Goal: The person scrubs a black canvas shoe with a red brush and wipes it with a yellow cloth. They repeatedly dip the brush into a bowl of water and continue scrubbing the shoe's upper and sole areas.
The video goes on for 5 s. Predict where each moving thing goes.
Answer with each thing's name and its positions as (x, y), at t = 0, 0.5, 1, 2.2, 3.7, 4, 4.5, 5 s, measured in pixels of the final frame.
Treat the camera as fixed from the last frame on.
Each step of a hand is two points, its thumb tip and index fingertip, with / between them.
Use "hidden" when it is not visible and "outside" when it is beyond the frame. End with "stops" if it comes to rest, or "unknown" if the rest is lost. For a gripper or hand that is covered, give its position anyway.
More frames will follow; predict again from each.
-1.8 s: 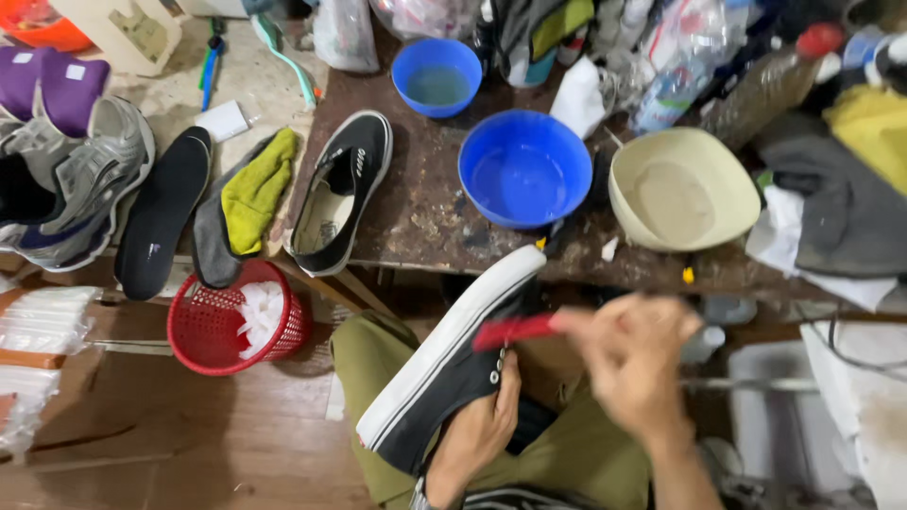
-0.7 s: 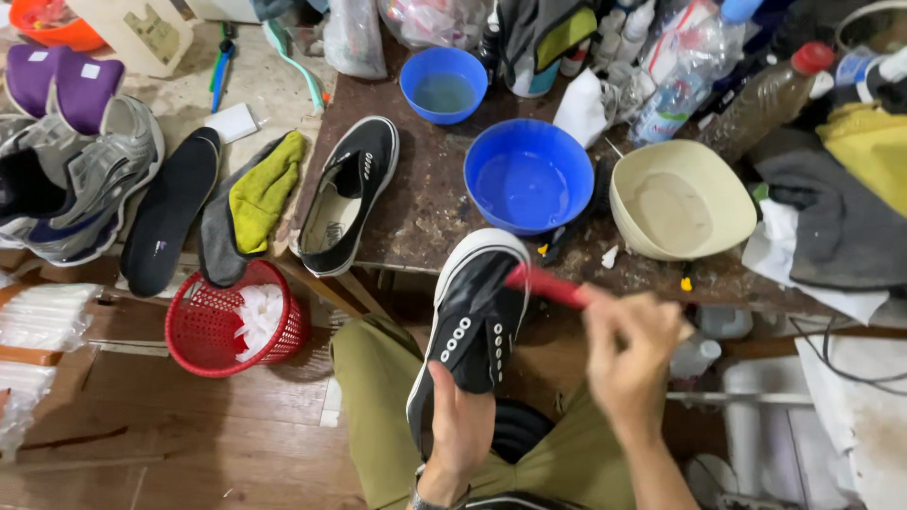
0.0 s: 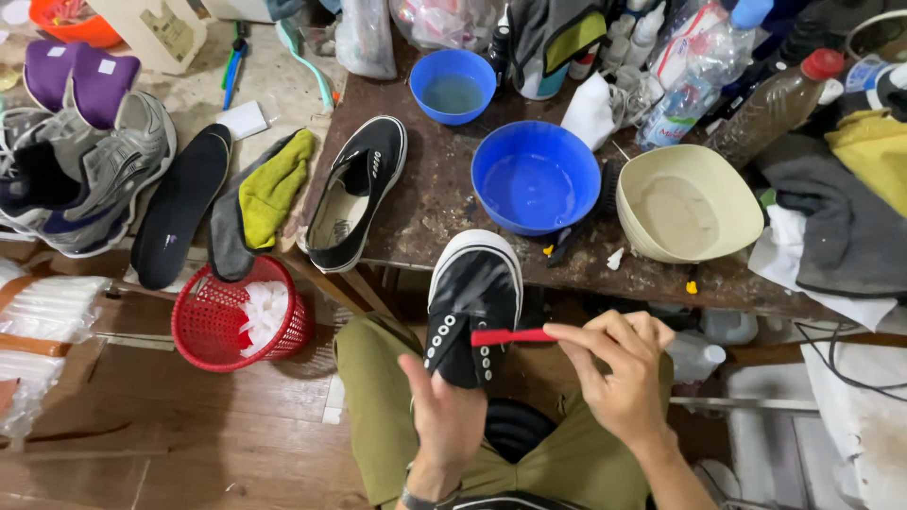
black canvas shoe with white sole: (472, 323) (482, 337) (485, 330) (472, 333) (479, 354) (475, 355) (462, 372) (458, 384)
red brush: (533, 336) (594, 260) (578, 295) (562, 305) (533, 326) (527, 334) (547, 349) (544, 361)
left hand: (410, 367)/(479, 318) (426, 360)/(508, 326) (399, 352)/(486, 316) (391, 356)/(475, 305) (490, 395)/(501, 419) (519, 372)/(520, 373) (531, 404)/(531, 398) (524, 436)/(532, 388)
right hand: (581, 332)/(563, 325) (623, 250)/(578, 274) (626, 280)/(590, 286) (593, 327)/(576, 315) (578, 336)/(566, 327) (574, 345)/(564, 334) (590, 351)/(573, 343) (585, 363)/(559, 354)

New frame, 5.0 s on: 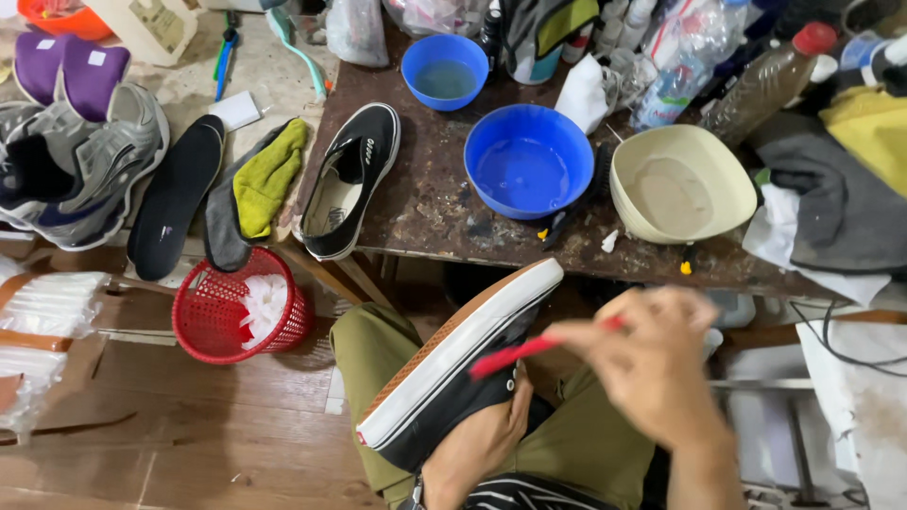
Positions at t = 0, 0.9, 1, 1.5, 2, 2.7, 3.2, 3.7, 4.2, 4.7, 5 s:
black canvas shoe with white sole: (453, 368) (449, 372) (448, 372) (458, 348) (470, 324) (468, 323) (478, 330) (473, 337) (492, 327) (465, 317) (475, 316)
red brush: (539, 344) (554, 331) (527, 347) (539, 327) (572, 294) (586, 280) (574, 281) (577, 295) (594, 281) (549, 299) (564, 314)
left hand: (518, 419)/(527, 373) (514, 414)/(531, 378) (512, 414)/(527, 371) (518, 367)/(501, 377) (467, 372)/(486, 319) (417, 368)/(482, 321) (438, 374)/(508, 336) (430, 375)/(499, 336) (404, 356)/(491, 319) (381, 364)/(465, 309) (393, 350)/(480, 313)
right hand: (578, 346)/(553, 336) (583, 340)/(562, 328) (568, 348)/(545, 336) (583, 327)/(563, 317) (594, 321)/(581, 308) (598, 308)/(580, 302) (622, 272)/(597, 268) (614, 295)/(589, 281) (622, 317)/(606, 289) (582, 326)/(570, 313) (599, 308)/(575, 300)

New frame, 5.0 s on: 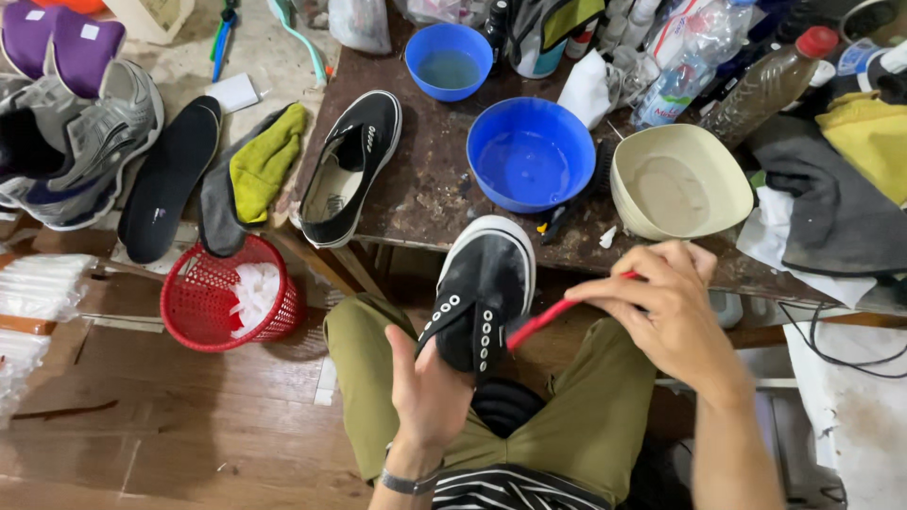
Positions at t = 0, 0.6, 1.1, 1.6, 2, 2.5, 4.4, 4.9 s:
black canvas shoe with white sole: (476, 306) (487, 317) (487, 313) (473, 330) (461, 330) (441, 332) hidden hidden
red brush: (564, 305) (598, 266) (601, 253) (558, 288) (591, 263) (592, 278) (704, 207) (686, 198)
yellow cloth: (866, 139) (866, 139) (866, 139) (866, 139) (866, 139) (866, 139) (866, 139) outside
left hand: (394, 339)/(481, 304) (404, 348)/(495, 314) (405, 349)/(495, 308) (439, 353)/(478, 370) (487, 342)/(516, 370) (469, 344)/(485, 400) unknown
right hand: (599, 299)/(576, 291) (620, 283)/(590, 284) (625, 275)/(603, 262) (602, 299)/(597, 281) (609, 295)/(590, 290) (616, 297)/(605, 285) (734, 211)/(770, 178) outside

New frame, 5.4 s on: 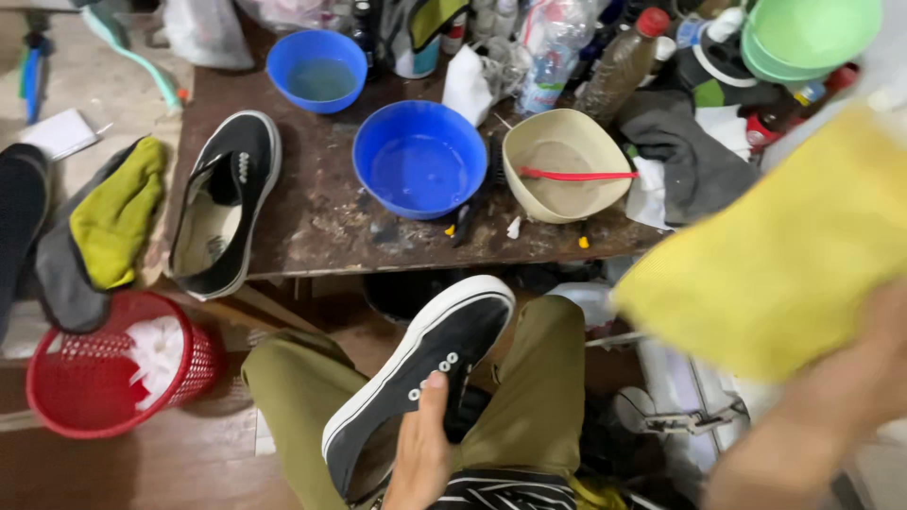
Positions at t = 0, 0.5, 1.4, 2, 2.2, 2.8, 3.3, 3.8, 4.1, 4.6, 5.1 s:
black canvas shoe with white sole: (414, 382) (419, 415) (424, 348) (396, 337) (400, 358) (398, 338) (401, 343) (404, 330) (389, 331) (356, 382) (367, 400)
yellow cloth: (772, 255) (487, 309) (504, 315) (523, 319) (425, 311) (459, 296) (451, 293) (494, 323) (509, 313) (436, 344) (437, 366)
left hand: (432, 385)/(461, 421) (459, 406)/(466, 361) (387, 370)/(418, 330) (344, 372)/(391, 316) (351, 386)/(420, 331) (320, 371)/(407, 317) (345, 394)/(419, 335) (314, 371)/(397, 315) (310, 383)/(393, 324) (433, 416)/(438, 409) (424, 407)/(423, 382)
right hand: (884, 279)/outside (506, 385)/(490, 329) (529, 313)/(521, 306) (534, 318)/(539, 306) (448, 338)/(438, 317) (479, 327)/(481, 309) (452, 305)/(489, 294) (515, 308)/(511, 274) (530, 296)/(544, 292) (487, 381)/(455, 342) (456, 381)/(418, 373)

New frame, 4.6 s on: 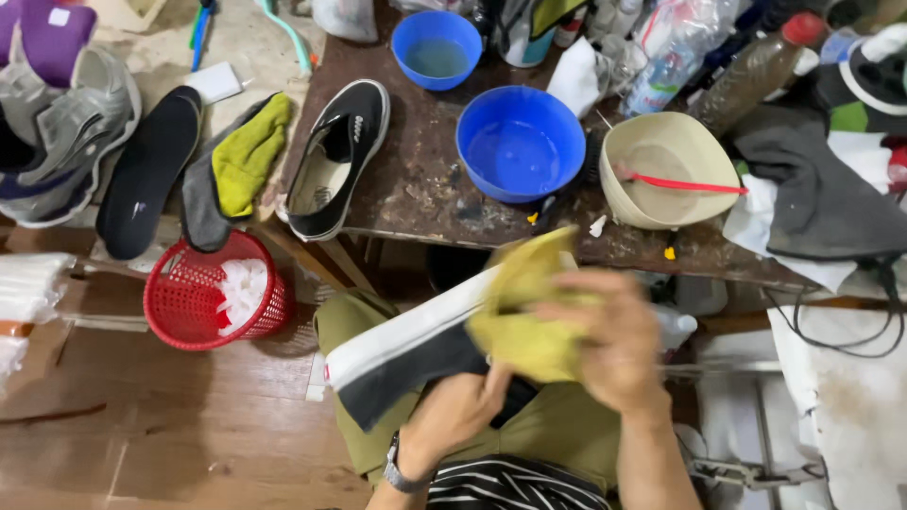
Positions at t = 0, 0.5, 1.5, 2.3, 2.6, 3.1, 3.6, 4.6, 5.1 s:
black canvas shoe with white sole: (432, 344) (437, 363) (491, 371) (495, 374) (493, 369) (483, 364) (461, 359) (480, 392) (491, 390)
red brush: (683, 184) (683, 184) (683, 184) (683, 184) (683, 184) (673, 188) (674, 195) (738, 185) (556, 320)
yellow cloth: (530, 312) (518, 340) (518, 331) (584, 396) (592, 402) stops
left hand: (497, 391)/(503, 386) (488, 383)/(491, 360) (503, 367)/(467, 393) (489, 353)/(451, 375) (485, 362)/(457, 384) (487, 358)/(467, 389) (459, 345)/(427, 370) (459, 330)/(486, 330) (454, 323)/(494, 338)
right hand: (572, 357)/(542, 318) (533, 357)/(500, 341) (533, 359)/(504, 335) (641, 462)/(632, 459) (739, 382)/(759, 388) (683, 201)/(681, 176) (678, 219)/(684, 203) (763, 212)/(764, 189) (566, 332)/(561, 322)

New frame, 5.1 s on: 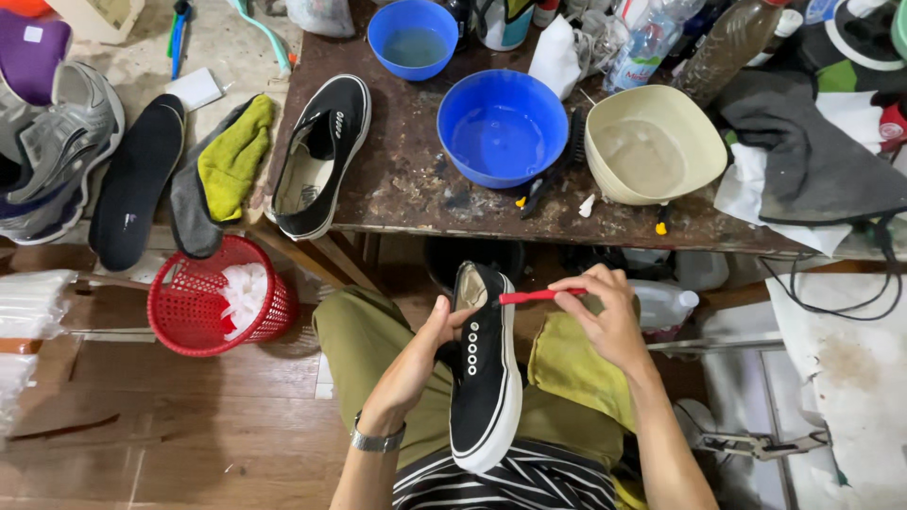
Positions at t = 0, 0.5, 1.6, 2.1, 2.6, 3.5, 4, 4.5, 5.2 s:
red brush: (547, 295) (524, 330) (549, 297) (545, 308) (517, 332) (552, 310) (540, 310) (522, 335) (540, 327)
left hand: (442, 304)/(486, 318) (452, 311)/(488, 318) (439, 304)/(496, 304) (418, 305)/(497, 322) (418, 316)/(499, 321) (417, 305)/(510, 330) (407, 311)/(506, 333) (409, 308)/(506, 316) (411, 313)/(505, 328)
right hand: (558, 307)/(553, 297) (547, 333)/(545, 322) (570, 303)/(571, 299) (566, 311)/(559, 299) (545, 334)/(534, 325) (576, 308)/(563, 302) (566, 310)/(555, 303) (540, 337)/(532, 332) (564, 332)/(552, 322)

